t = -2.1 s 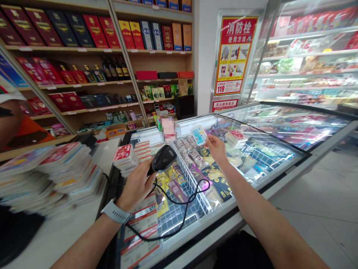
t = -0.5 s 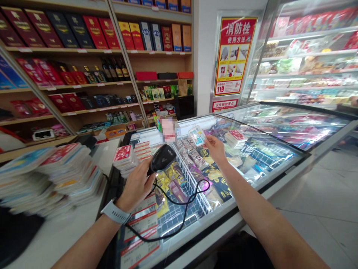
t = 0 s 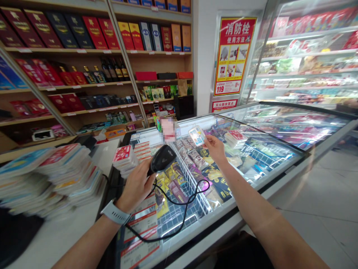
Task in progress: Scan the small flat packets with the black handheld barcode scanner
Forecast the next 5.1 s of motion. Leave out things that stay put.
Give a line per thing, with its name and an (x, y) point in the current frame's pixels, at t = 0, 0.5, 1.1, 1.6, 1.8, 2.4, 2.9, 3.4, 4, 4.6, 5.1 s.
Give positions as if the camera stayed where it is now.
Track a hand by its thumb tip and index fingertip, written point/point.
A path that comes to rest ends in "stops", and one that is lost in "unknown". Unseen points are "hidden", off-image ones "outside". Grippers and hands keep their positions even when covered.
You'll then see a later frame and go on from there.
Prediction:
blue and white flat packet: (197, 136) (197, 135) (198, 136) (198, 135) (199, 134) (197, 136) (196, 136) (196, 136) (197, 136) (220, 130) (241, 132)
left hand: (154, 173)/(156, 160) (157, 174)/(158, 158) (155, 173)/(157, 160) (156, 172)/(159, 158) (157, 172)/(161, 160) (160, 167)/(160, 160) (159, 168)/(160, 159) (160, 168)/(161, 156) (158, 169)/(159, 158) stops
right hand: (204, 139)/(204, 137) (204, 139)/(204, 137) (204, 139)/(204, 137) (205, 138)/(204, 136) (205, 138)/(205, 135) (203, 139)/(203, 136) (203, 139)/(203, 136) (203, 140)/(202, 136) (204, 139)/(203, 136) (228, 132)/(229, 130) (247, 132)/(247, 133)

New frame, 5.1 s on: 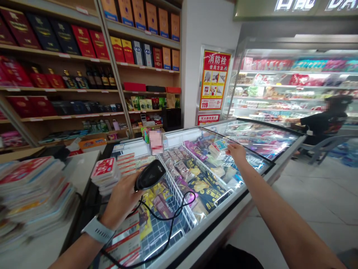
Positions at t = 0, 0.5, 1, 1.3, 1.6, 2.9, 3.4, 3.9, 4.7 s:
red and white flat packet: (104, 167) (104, 167) (104, 167) (104, 167) (104, 167) (115, 164) (127, 166) (145, 159) (163, 158)

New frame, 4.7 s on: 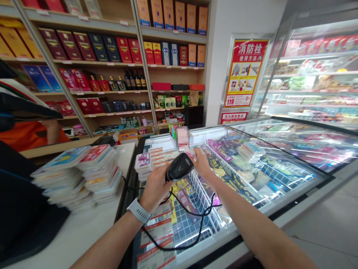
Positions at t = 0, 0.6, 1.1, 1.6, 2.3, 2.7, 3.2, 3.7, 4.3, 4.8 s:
red and white flat packet: (191, 155) (191, 156) (193, 157) (196, 154) (202, 151) (202, 149) (203, 149) (204, 148) stops
right hand: (192, 157)/(192, 153) (192, 160)/(193, 159) (194, 161)/(195, 161) unknown

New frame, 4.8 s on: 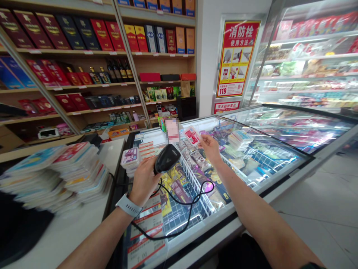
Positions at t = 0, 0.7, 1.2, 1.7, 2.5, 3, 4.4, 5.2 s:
red and white flat packet: (192, 137) (192, 136) (193, 136) (204, 133) (245, 132) stops
right hand: (199, 139)/(199, 137) (199, 139)/(199, 137) (200, 139)/(200, 136) (212, 135)/(211, 133) (250, 137)/(249, 132) (245, 140)/(242, 137) (215, 148)/(214, 142) (167, 160)/(162, 148)

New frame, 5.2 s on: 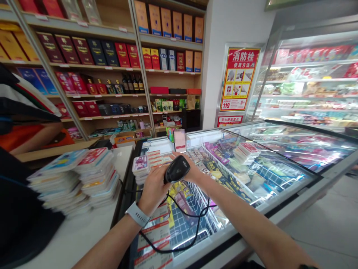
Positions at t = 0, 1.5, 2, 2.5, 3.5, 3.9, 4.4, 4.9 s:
purple and white flat packet: (140, 163) hidden hidden hidden (196, 161) (196, 161) (199, 156) (202, 153)

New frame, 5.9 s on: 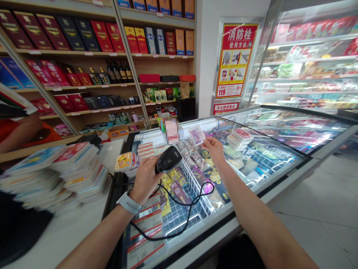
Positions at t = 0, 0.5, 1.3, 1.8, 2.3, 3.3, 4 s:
purple and white flat packet: (197, 136) (197, 136) (197, 136) (197, 135) (208, 137) hidden hidden
right hand: (203, 140)/(205, 140) (203, 139)/(205, 139) (203, 139)/(205, 139) (204, 139)/(205, 139) (214, 139)/(214, 140) (215, 154)/(219, 149) (214, 153)/(222, 145)

